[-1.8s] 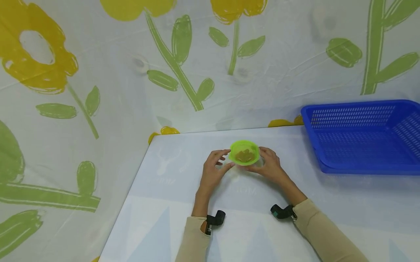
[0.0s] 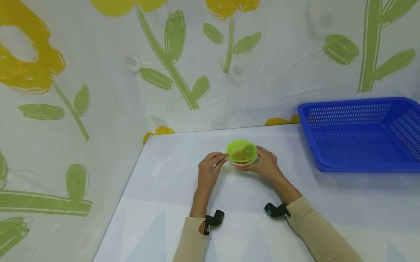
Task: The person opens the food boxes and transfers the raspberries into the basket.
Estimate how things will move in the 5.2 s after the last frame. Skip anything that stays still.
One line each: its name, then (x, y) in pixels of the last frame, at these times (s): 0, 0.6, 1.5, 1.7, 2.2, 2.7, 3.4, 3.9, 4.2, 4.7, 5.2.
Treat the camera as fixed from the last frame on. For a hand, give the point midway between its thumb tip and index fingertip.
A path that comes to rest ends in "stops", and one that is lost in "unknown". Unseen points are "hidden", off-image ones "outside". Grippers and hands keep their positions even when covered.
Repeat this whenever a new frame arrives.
green round lid: (241, 151) (233, 143) (214, 145) (214, 147) (213, 151) stops
left hand: (227, 159) (218, 152) (204, 154) (205, 155) (205, 157) (203, 158) (210, 152) (224, 150) (226, 151) stops
right hand: (244, 158) (243, 157) (242, 157) (243, 158) (243, 157) (243, 158) (242, 158) (242, 158) (243, 157) (245, 157) (257, 151)

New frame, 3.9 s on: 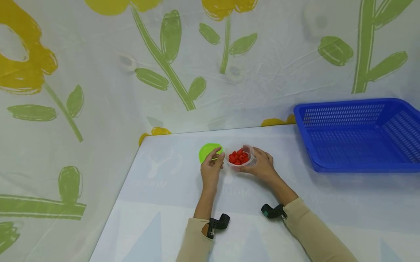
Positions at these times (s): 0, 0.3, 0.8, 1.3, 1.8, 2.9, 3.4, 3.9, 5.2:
red raspberry: hidden hidden hidden hidden hidden (239, 151) (248, 145) (271, 141) (325, 113)
right hand: (239, 158) (239, 158) (242, 158) (253, 152) (245, 153) (238, 153) (247, 148) (271, 144) (325, 114)

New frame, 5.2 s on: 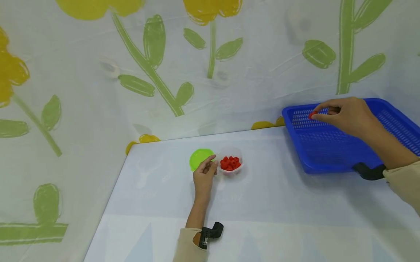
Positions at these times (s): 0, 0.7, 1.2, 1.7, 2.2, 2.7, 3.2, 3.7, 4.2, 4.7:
red raspberry: (312, 115) (310, 112) (303, 117) (299, 126) (300, 129) (298, 132) stops
right hand: (312, 116) (309, 113) (302, 119) (298, 129) (299, 130) (297, 134) (299, 126) (290, 124) (268, 134) (251, 147)

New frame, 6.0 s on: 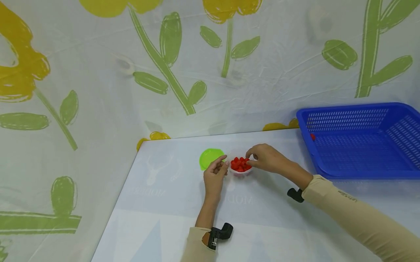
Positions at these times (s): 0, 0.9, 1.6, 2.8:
red raspberry: hidden (247, 162) (246, 162) (274, 142)
right hand: (245, 163) (244, 167) (243, 166) (274, 146)

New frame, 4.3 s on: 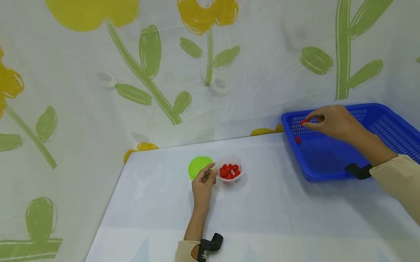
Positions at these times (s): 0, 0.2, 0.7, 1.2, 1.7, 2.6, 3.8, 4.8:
red raspberry: (304, 122) (307, 120) (308, 121) (306, 125) (305, 130) (306, 137) stops
right hand: (304, 125) (307, 123) (308, 123) (307, 127) (305, 132) (305, 138) (299, 128) (269, 146)

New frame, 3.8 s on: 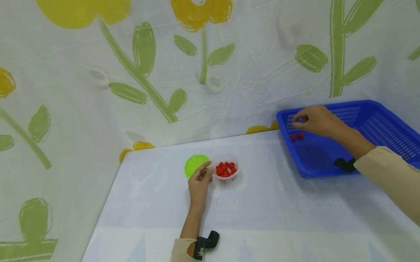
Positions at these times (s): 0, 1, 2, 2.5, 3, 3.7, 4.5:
red raspberry: hidden hidden hidden hidden hidden (218, 169) (236, 159)
right hand: (293, 125) (263, 144) (232, 164) (225, 169) (222, 172) (219, 173) (236, 162)

